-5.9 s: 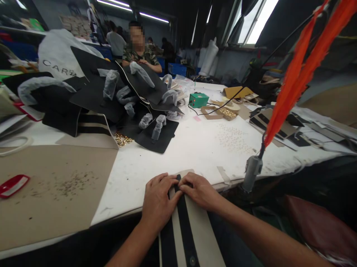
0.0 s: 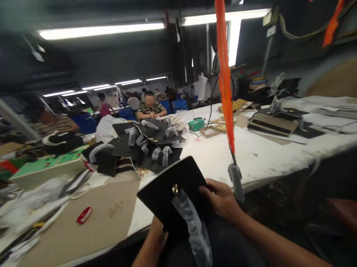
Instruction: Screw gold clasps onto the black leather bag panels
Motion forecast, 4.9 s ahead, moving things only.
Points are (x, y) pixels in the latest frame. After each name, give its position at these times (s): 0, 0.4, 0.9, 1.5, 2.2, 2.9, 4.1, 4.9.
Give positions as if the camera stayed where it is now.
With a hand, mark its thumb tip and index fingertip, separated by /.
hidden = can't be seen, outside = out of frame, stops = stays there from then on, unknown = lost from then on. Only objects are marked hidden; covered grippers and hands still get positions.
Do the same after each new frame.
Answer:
black leather bag panel with striped beige lining and wrapped handle: (178, 204) (194, 204) (188, 206) (186, 208) (189, 212) (191, 213) (195, 206) (209, 207)
left hand: (172, 202)/(178, 197) (185, 202)/(185, 198) (186, 206)/(187, 205) (186, 204)/(187, 207) (192, 219)/(195, 227) (184, 203)/(186, 201) (189, 198)/(187, 195) (199, 194)/(197, 200)
right hand: (200, 189)/(200, 195) (201, 179)/(199, 176) (199, 217)/(200, 215) (201, 220)/(196, 219) (207, 201)/(203, 197) (185, 195)/(187, 194) (196, 192)/(194, 192) (206, 200)/(203, 196)

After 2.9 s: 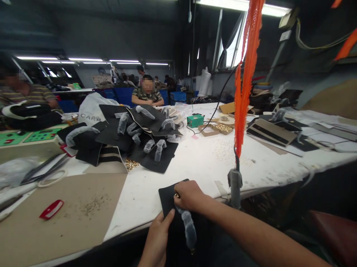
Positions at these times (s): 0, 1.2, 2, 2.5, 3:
black leather bag panel with striped beige lining and wrapped handle: (183, 221) (191, 218) (211, 225) (314, 240) (313, 101)
left hand: (175, 208)/(177, 204) (183, 205)/(180, 199) (197, 203)/(192, 207) unknown
right hand: (176, 196)/(178, 195) (192, 197)/(190, 198) (205, 212)/(201, 205) (300, 232)/(286, 227) (270, 146)/(261, 146)

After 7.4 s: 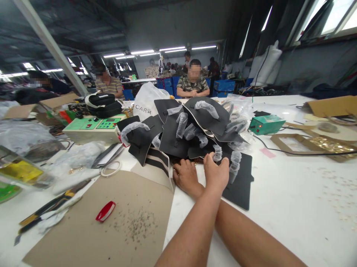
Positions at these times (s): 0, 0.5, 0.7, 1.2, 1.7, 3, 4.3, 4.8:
handful of gold clasps: (178, 169) (184, 191) (187, 192) (184, 197) (180, 213) (196, 227) stops
small hand screwdriver: hidden hidden hidden hidden hidden (121, 231) (190, 208) (106, 217)
gold clasp: hidden hidden hidden hidden hidden hidden (169, 223) (101, 264)
left hand: (224, 159)/(214, 152) (210, 212)/(205, 194) outside/(189, 255) outside outside (115, 240)/(115, 229) (172, 227)/(175, 222) (104, 263)/(108, 247)
right hand: (174, 172)/(174, 170) (180, 197)/(186, 178) (180, 196)/(191, 178) (176, 208)/(184, 187) (179, 224)/(176, 213) (174, 242)/(173, 220) (193, 204)/(190, 199) (93, 225)/(101, 218)

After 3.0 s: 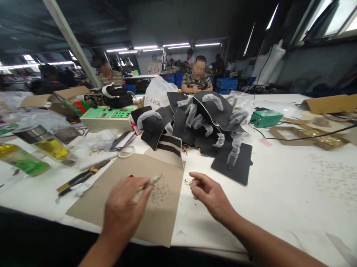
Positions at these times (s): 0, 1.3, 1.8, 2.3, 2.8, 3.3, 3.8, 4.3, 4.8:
small hand screwdriver: (152, 182) (200, 173) (134, 179) (128, 183) (144, 183) (160, 193) (160, 193) (162, 192) (195, 173)
gold clasp: hidden (182, 186) (136, 208) (136, 209) (134, 214) (148, 203) (148, 203) (150, 203) (146, 204)
left hand: (148, 186)/(147, 181) (184, 190)/(186, 187) (136, 208)/(135, 203) (135, 210)/(135, 211) (139, 213)/(137, 212) (149, 207)/(147, 204) (149, 206)/(148, 204) (150, 207)/(149, 205) (157, 199)/(152, 191)
right hand: (191, 189)/(188, 179) (204, 168)/(199, 169) (126, 182)/(129, 181) (123, 185)/(125, 185) (143, 181)/(147, 183) (158, 189)/(160, 194) (158, 189)/(160, 195) (159, 188)/(162, 195) (195, 167)/(195, 173)

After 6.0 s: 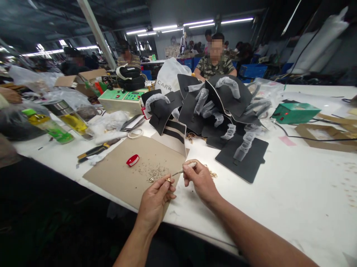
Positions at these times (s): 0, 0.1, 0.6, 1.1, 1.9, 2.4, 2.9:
small hand screwdriver: (186, 168) (186, 168) (184, 171) (184, 172) (208, 153) (208, 153) (185, 176)
gold clasp: (169, 179) (170, 180) (169, 181) (170, 181) (155, 177) (161, 166) (161, 166)
gold clasp: hidden hidden hidden hidden hidden (198, 180) (173, 188)
left hand: (172, 182)/(171, 176) (172, 182)/(171, 176) (171, 183)/(170, 178) (172, 183)/(171, 178) (160, 179)/(158, 171) (200, 183)/(199, 181) (177, 187)/(174, 189)
right hand: (184, 165)/(184, 168) (184, 165)/(184, 168) (182, 169)/(182, 172) (180, 171)/(181, 174) (209, 148)/(209, 153) (208, 148)/(206, 153) (183, 174)/(183, 178)

